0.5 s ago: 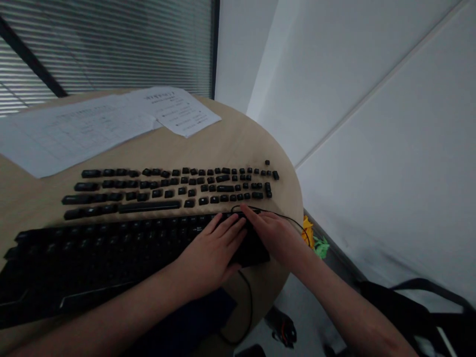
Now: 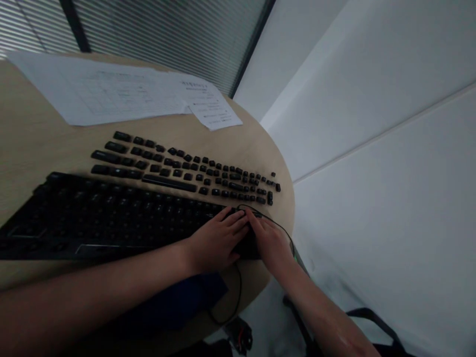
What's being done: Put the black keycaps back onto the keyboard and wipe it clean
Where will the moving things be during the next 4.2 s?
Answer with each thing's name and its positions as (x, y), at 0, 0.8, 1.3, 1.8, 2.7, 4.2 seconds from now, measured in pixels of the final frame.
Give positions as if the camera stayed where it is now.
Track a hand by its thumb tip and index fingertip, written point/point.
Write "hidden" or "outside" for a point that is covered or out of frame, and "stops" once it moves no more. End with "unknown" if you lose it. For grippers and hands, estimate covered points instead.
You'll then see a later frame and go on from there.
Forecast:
right hand: (257, 232)/(245, 211) (257, 226)/(252, 227) (258, 226)/(252, 227) (262, 224)/(259, 215) (255, 223)/(259, 223) (253, 229)/(261, 226)

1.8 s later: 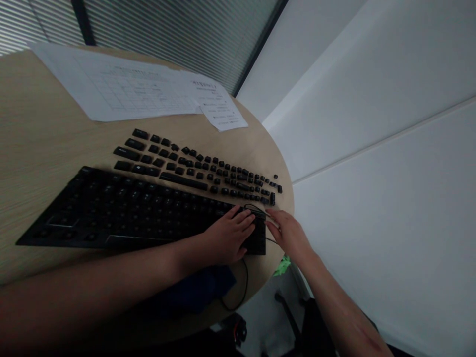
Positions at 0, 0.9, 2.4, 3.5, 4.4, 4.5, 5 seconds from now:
left hand: (247, 251)/(255, 228) (248, 250)/(255, 226) (247, 252)/(255, 228) (248, 256)/(255, 231) (246, 253)/(254, 230) (245, 252)/(253, 229) (259, 228)/(262, 224)
right hand: (267, 222)/(264, 213) (260, 220)/(263, 221) (257, 227)/(265, 223) (260, 229)/(267, 227) (266, 227)/(266, 230) (266, 231)/(262, 229) (262, 240)/(259, 235)

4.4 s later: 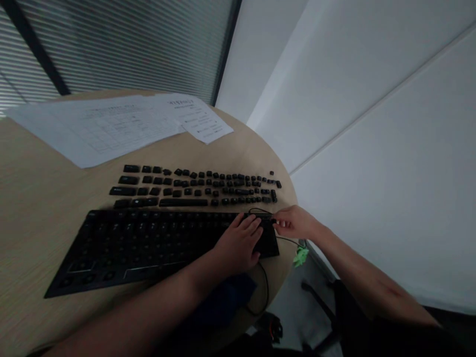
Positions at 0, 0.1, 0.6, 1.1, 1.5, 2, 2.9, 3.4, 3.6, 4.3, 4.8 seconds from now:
small black keycap: hidden hidden (271, 226) (274, 232) (276, 233) (277, 231) (288, 218) hidden hidden hidden hidden
left hand: (260, 255)/(263, 231) (259, 254)/(262, 230) (266, 230)/(268, 225) (277, 234)/(269, 230) (281, 236)/(274, 233) (282, 236)/(271, 227) (241, 232)/(248, 219) unknown
right hand: (274, 225)/(275, 228) (275, 229)/(270, 228) (272, 240)/(268, 235) (275, 238)/(269, 227) (278, 239)/(273, 229) (284, 234)/(280, 229) (287, 224)/(283, 218) (269, 223)/(264, 219) (269, 223)/(264, 220) (271, 228)/(266, 225) (277, 233)/(275, 224)

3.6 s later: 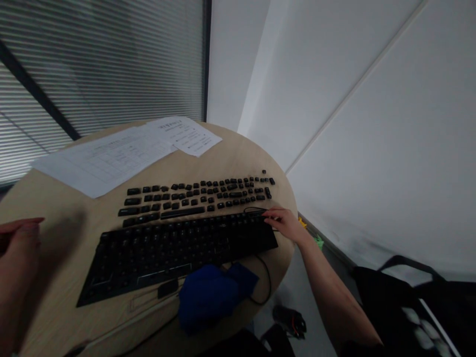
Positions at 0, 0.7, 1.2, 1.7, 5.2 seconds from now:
right hand: (264, 219)/(260, 217) (267, 224)/(263, 223) (273, 227)/(271, 220) (296, 260)/(290, 251) (283, 226)/(278, 218)

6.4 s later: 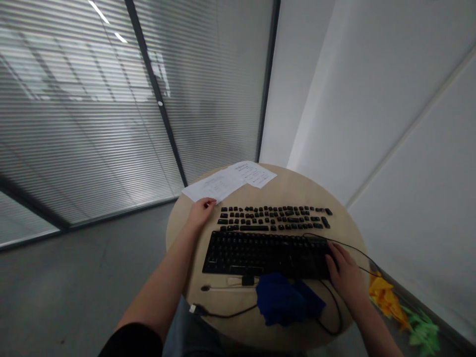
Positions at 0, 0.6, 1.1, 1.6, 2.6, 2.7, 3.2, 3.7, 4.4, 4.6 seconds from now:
wide black keycap: (224, 209) (226, 209) (225, 210) (216, 217) (215, 241) stops
left hand: (216, 200)/(214, 197) (222, 211)/(225, 210) (223, 211)/(224, 210) (212, 219)/(214, 218) (211, 249)/(217, 246) stops
right hand: (327, 256)/(328, 243) (326, 268)/(323, 249) (332, 264)/(328, 251) (335, 265)/(331, 253) stops

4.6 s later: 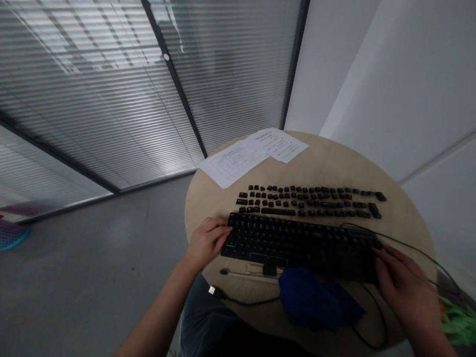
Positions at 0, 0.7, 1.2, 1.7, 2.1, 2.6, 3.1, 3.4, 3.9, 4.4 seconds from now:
small black keycap: (251, 187) (251, 187) (251, 187) (250, 187) (245, 188) (238, 229) stops
left hand: (226, 232)/(232, 230) (221, 233)/(232, 232) (220, 234)/(233, 230) (220, 237)/(234, 232) (223, 237)/(236, 232) (222, 236)/(234, 230) (219, 236)/(231, 229) stops
right hand: (378, 264)/(373, 251) (378, 265)/(375, 252) (307, 202)/(300, 198) (253, 188)/(251, 187) (248, 194)/(246, 190) (242, 232)/(239, 230) stops

